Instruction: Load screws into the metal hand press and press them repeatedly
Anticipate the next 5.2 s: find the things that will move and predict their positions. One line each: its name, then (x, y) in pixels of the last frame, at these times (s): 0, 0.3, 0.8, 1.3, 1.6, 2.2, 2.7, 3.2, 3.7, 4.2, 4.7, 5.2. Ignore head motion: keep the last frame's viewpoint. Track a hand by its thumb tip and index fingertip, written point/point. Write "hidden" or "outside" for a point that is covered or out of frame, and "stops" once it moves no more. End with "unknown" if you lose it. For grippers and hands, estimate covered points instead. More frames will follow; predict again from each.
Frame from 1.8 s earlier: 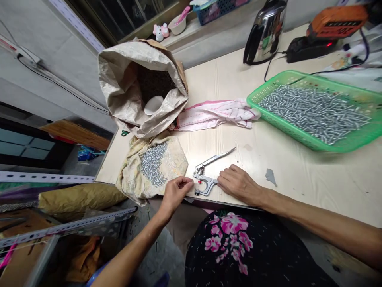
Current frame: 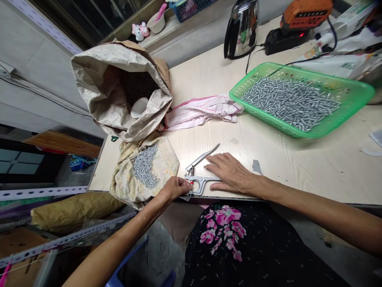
silver metal hand press pliers: (200, 175) (200, 174) (200, 174) (206, 171) (205, 169) (201, 171) (203, 172) (201, 173) (201, 173) (202, 174) (202, 172) (200, 171)
small silver screw: (191, 187) (192, 187) (192, 187) hidden hidden hidden hidden (189, 160) hidden hidden hidden hidden
small silver screw: hidden hidden hidden hidden hidden hidden hidden hidden hidden hidden (187, 175) (190, 183)
left hand: (197, 187)/(190, 192) (196, 188)/(189, 192) (194, 187)/(188, 193) (215, 181)/(215, 161) (217, 171)/(213, 167) (226, 191)/(225, 173) (233, 200)/(228, 182) (208, 205)/(209, 201) (150, 162)/(152, 164) (153, 156)/(155, 158) (185, 177)/(187, 174) (192, 181)/(188, 182)
right hand: (210, 185)/(207, 168) (216, 184)/(208, 152) (218, 178)/(214, 164) (222, 182)/(214, 165) (220, 167)/(219, 167) (219, 161)/(215, 153) (196, 178)/(197, 177) (182, 164)/(183, 166) (272, 110)/(275, 99) (206, 185)/(203, 176) (209, 178)/(207, 178) (211, 177)/(210, 180)

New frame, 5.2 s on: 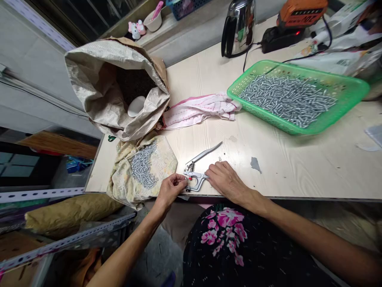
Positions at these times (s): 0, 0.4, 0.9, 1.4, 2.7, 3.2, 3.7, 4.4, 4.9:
left hand: (190, 180)/(186, 181) (190, 183)/(187, 185) (192, 186)/(188, 188) (194, 188)/(187, 190) (211, 181)/(210, 159) (217, 169)/(213, 169) (230, 194)/(229, 177) (240, 206)/(229, 189) (242, 209)/(231, 189)
right hand: (210, 176)/(208, 179) (209, 178)/(208, 183) (210, 175)/(209, 181) (207, 180)/(207, 174) (213, 179)/(203, 156) (219, 167)/(221, 171) (219, 157)/(218, 154) (186, 188)/(189, 188) (177, 196)/(181, 197)

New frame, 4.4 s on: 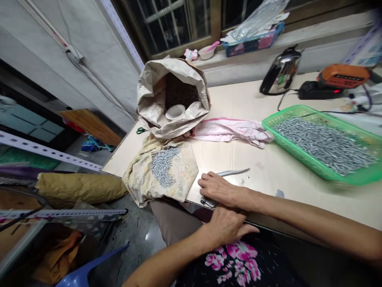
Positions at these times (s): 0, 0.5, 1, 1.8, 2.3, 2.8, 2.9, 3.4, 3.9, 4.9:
small silver screw: hidden hidden hidden (195, 177) (200, 185) (205, 194) (205, 194) (205, 196) (204, 196) hidden
left hand: (258, 233)/(247, 213) (261, 237)/(249, 214) (182, 156)/(180, 159) (193, 176)/(193, 179) (199, 184)/(198, 186) (207, 192)/(203, 194) (207, 193)/(203, 196) (207, 194)/(202, 198) (208, 194)/(202, 198) (234, 193)/(234, 179)
right hand: (203, 196)/(207, 197) (196, 201)/(199, 203) (317, 134)/(309, 117) (228, 196)/(228, 199) (229, 193)/(229, 199) (231, 191)/(230, 199) (231, 191)/(230, 199) (227, 200)/(228, 182) (230, 198)/(228, 172) (244, 193)/(244, 181)

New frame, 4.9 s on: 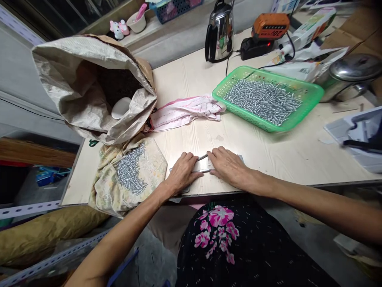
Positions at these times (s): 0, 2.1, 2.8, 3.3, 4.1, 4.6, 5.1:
left hand: (204, 174)/(200, 162) (218, 192)/(213, 175) (142, 157)/(143, 158) (143, 160)/(147, 161) (180, 183)/(177, 186) (183, 187)/(176, 193) (183, 187)/(177, 194)
right hand: (212, 171)/(209, 160) (169, 182)/(169, 186) (207, 175)/(201, 169) (195, 175)/(197, 177) stops

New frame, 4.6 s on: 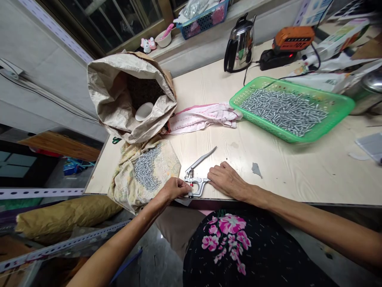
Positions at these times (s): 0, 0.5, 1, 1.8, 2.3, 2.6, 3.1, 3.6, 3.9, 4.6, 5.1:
silver metal hand press pliers: (199, 175) (200, 175) (201, 175) (206, 174) (208, 172) (207, 173) (202, 176) (199, 174) (198, 175) (199, 174) (201, 171)
left hand: (196, 189)/(188, 193) (195, 188)/(189, 195) (196, 188)/(189, 195) (211, 186)/(209, 170) (218, 178)/(218, 170) (217, 175)/(215, 171) (231, 195)/(229, 181) (229, 195)/(225, 185) (229, 196)/(226, 188) (156, 153)/(157, 155) (158, 156)/(164, 156)
right hand: (209, 178)/(212, 182) (209, 178)/(212, 182) (215, 184)/(208, 155) (217, 180)/(209, 162) (222, 175)/(219, 172) (219, 171)/(220, 172) (212, 158)/(214, 158) unknown

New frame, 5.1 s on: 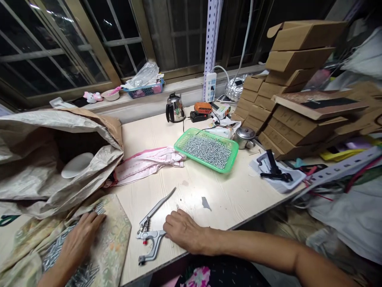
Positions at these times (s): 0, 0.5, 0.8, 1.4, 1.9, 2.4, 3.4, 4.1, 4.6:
small silver screw: hidden (120, 238) (142, 254) (142, 257) (144, 260) (144, 262) hidden hidden hidden
left hand: (96, 226)/(106, 224) (118, 237)/(120, 238) (143, 251)/(143, 258) (145, 251)/(142, 262) (146, 256)/(141, 269) (146, 255)/(142, 269) (176, 229)/(174, 216) (176, 226)/(173, 215) (198, 268)/(185, 243)
right hand: (166, 237)/(168, 235) (166, 232)/(169, 238) (167, 233)/(169, 241) (167, 233)/(169, 239) (166, 245)/(162, 221) (169, 242)/(158, 211) (178, 226)/(177, 215) (176, 220)/(173, 206) (146, 259)/(150, 260)

